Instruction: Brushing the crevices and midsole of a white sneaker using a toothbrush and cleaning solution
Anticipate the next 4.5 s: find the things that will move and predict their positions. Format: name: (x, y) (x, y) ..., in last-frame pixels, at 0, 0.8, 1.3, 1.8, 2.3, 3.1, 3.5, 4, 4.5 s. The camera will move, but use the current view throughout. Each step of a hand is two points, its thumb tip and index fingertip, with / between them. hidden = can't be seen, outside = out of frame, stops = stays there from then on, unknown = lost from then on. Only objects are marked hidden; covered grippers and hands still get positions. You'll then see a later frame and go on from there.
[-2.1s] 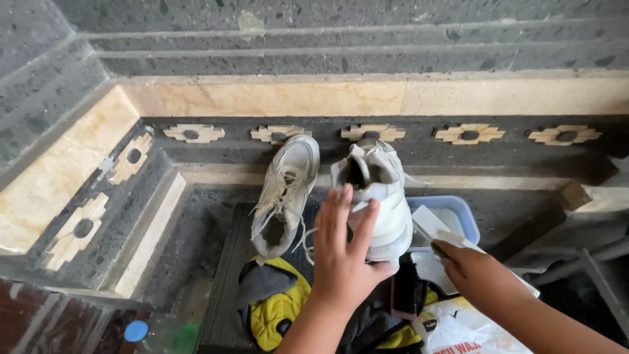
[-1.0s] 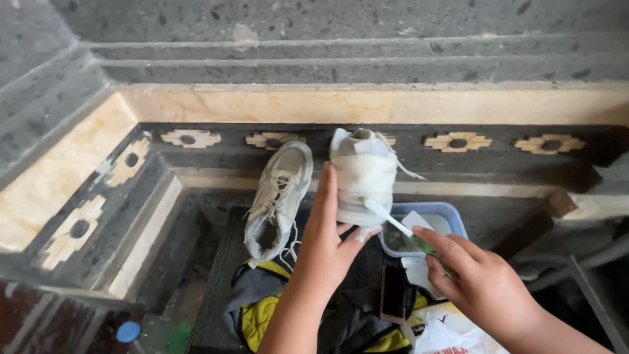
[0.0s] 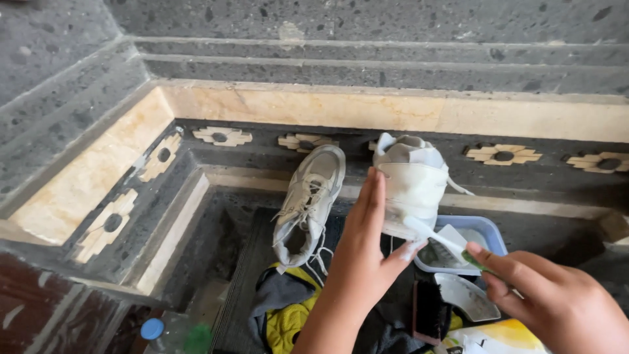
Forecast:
white sneaker with loosened laces: (411, 185) (423, 193) (411, 193) (402, 190) (396, 196) (405, 200) (413, 203) (406, 199) (394, 203)
green and white toothbrush: (462, 254) (498, 259) (482, 264) (475, 257) (458, 260) (441, 269) (435, 271) (435, 271) (433, 276)
left hand: (420, 245)/(379, 174) (439, 261)/(406, 191) (422, 260)/(388, 193) (409, 249)/(375, 187) (414, 256)/(366, 202) (411, 263)/(376, 199) (414, 267)/(385, 201) (409, 263)/(375, 197) (400, 265)/(363, 206)
right hand: (489, 287)/(472, 253) (534, 293)/(510, 254) (507, 297)/(488, 261) (497, 292)/(493, 269) (477, 290)/(468, 265) (470, 304)/(451, 267) (471, 314)/(446, 268) (471, 313)/(446, 266) (465, 312)/(441, 272)

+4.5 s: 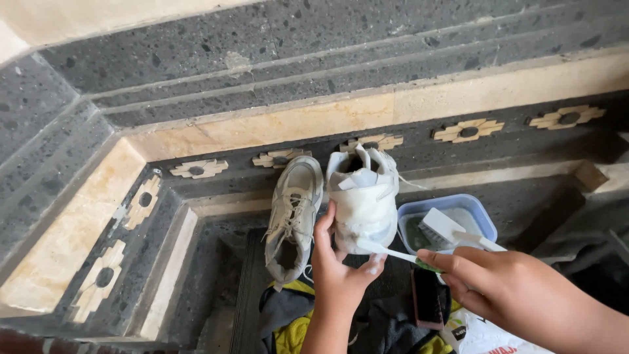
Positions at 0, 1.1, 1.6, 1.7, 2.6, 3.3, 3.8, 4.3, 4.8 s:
white sneaker with loosened laces: (365, 199) (362, 221) (359, 226) (359, 229) (360, 231) (357, 228) (354, 225) (355, 225) (361, 223)
green and white toothbrush: (417, 260) (441, 241) (434, 238) (431, 237) (413, 202) (394, 179) (385, 178) (398, 193) (434, 233)
left hand: (382, 256)/(336, 207) (329, 272)/(358, 289) (352, 279)/(331, 256) (338, 273)/(336, 255) (334, 267)/(351, 256) (331, 263)/(346, 253) (328, 254)/(351, 253) (327, 256)/(347, 254) (336, 265)/(347, 258)
right hand: (452, 288)/(422, 254) (459, 258)/(447, 243) (453, 250)/(435, 234) (453, 247)/(433, 234) (431, 220)/(420, 202) (411, 203)/(400, 179) (397, 199)/(389, 182) (410, 216)/(406, 197) (457, 248)/(442, 230)

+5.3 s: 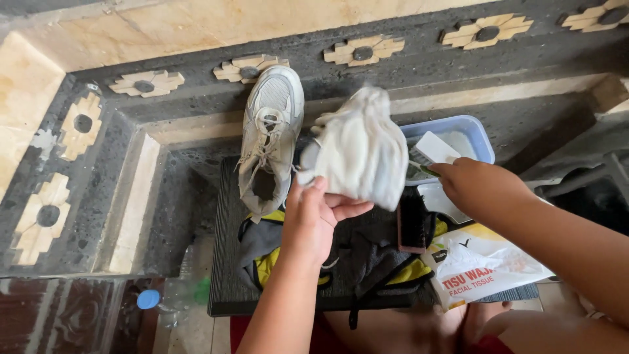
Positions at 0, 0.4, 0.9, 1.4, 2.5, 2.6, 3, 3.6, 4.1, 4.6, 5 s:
white sneaker with loosened laces: (359, 149) (341, 132) (336, 138) (347, 127) (340, 128) (345, 130) (353, 131) stops
green and white toothbrush: (428, 171) (427, 171) (425, 164) (423, 163) (437, 100) (415, 95) (400, 96) (391, 89) (402, 102) (405, 81) (403, 88)
left hand: (324, 179)/(330, 161) (311, 133)/(315, 138) (301, 88)/(300, 106) (316, 75)/(316, 89) (370, 203)/(316, 166) (372, 203)/(318, 170) (373, 204)/(331, 170) (371, 201)/(339, 165) (368, 199)/(340, 163) stops
right hand: (449, 176)/(433, 166) (447, 178)/(439, 169) (445, 173)/(439, 163) (444, 177)/(439, 166) (459, 129)/(447, 101) (438, 125)/(426, 96) (419, 126)/(413, 103) (407, 125)/(409, 111) (418, 138)/(422, 133) (418, 103)/(413, 85) (416, 117)/(413, 94)

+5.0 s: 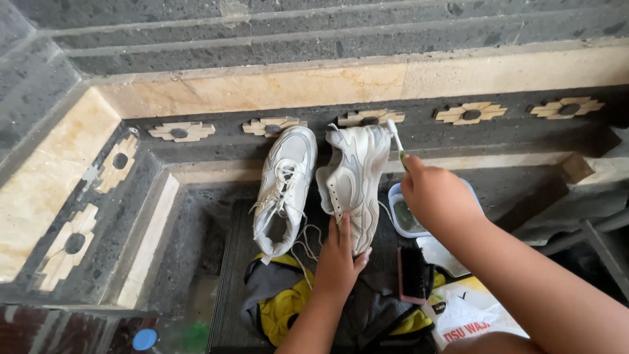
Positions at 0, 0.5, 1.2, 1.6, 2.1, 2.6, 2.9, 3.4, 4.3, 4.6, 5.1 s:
green and white toothbrush: (402, 154) (402, 162) (385, 209) (385, 209) (387, 191) (433, 229) (431, 224) (440, 194) (395, 200) (395, 200) (395, 205)
right hand: (413, 179)/(410, 160) (412, 190)/(412, 171) (409, 257)/(389, 228) (396, 263)/(390, 230) (407, 240)/(402, 220) (451, 256)/(450, 241) (455, 241)/(437, 224) (472, 220)/(456, 202) (434, 214)/(405, 195) (439, 208)/(405, 194) (436, 218)/(405, 201)

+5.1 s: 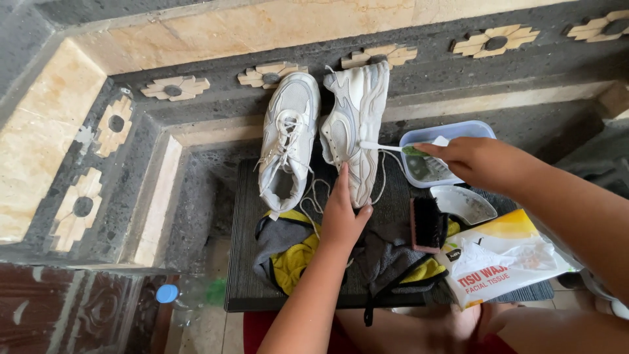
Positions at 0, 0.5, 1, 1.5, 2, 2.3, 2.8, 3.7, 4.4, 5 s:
green and white toothbrush: (407, 149) (407, 144) (411, 150) (413, 175) (416, 174) (411, 188) (405, 191) (403, 192) (433, 161) (443, 148)
right hand: (451, 159)/(417, 145) (454, 155)/(417, 140) (454, 157)/(420, 146) (458, 183)/(420, 172) (460, 194)/(427, 171) (459, 209)/(423, 184) (466, 218)/(417, 188) (445, 216)/(413, 191) (466, 186)/(441, 158) (475, 169)/(461, 146)

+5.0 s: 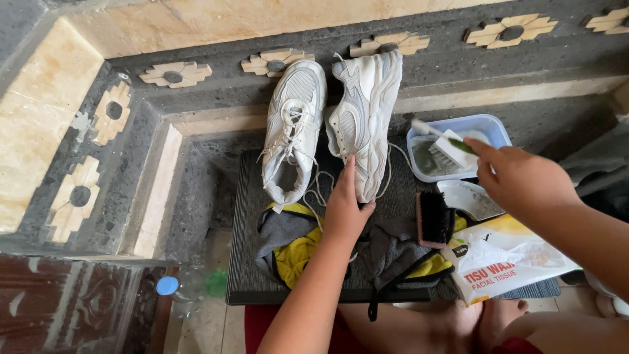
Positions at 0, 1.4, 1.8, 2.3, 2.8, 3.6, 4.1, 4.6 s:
white sneaker with loosened laces: (365, 121) (366, 121) (367, 121) (367, 123) (366, 123) (360, 119) (382, 110) (386, 103)
green and white toothbrush: (452, 142) (409, 199) (408, 203) (401, 202) (395, 200) (411, 200) (432, 186) (442, 185)
left hand: (373, 202)/(350, 157) (371, 202)/(353, 155) (385, 200)/(355, 154) (390, 210)/(354, 156) (393, 211)/(349, 153) (364, 182)/(342, 146) (359, 139)/(344, 124) (340, 124)/(366, 117)
right hand: (485, 164)/(471, 140) (478, 209)/(418, 195) (476, 211)/(417, 198) (454, 201)/(404, 199) (439, 205)/(404, 198) (445, 202)/(420, 198) (476, 194)/(449, 179) (489, 199)/(462, 177)

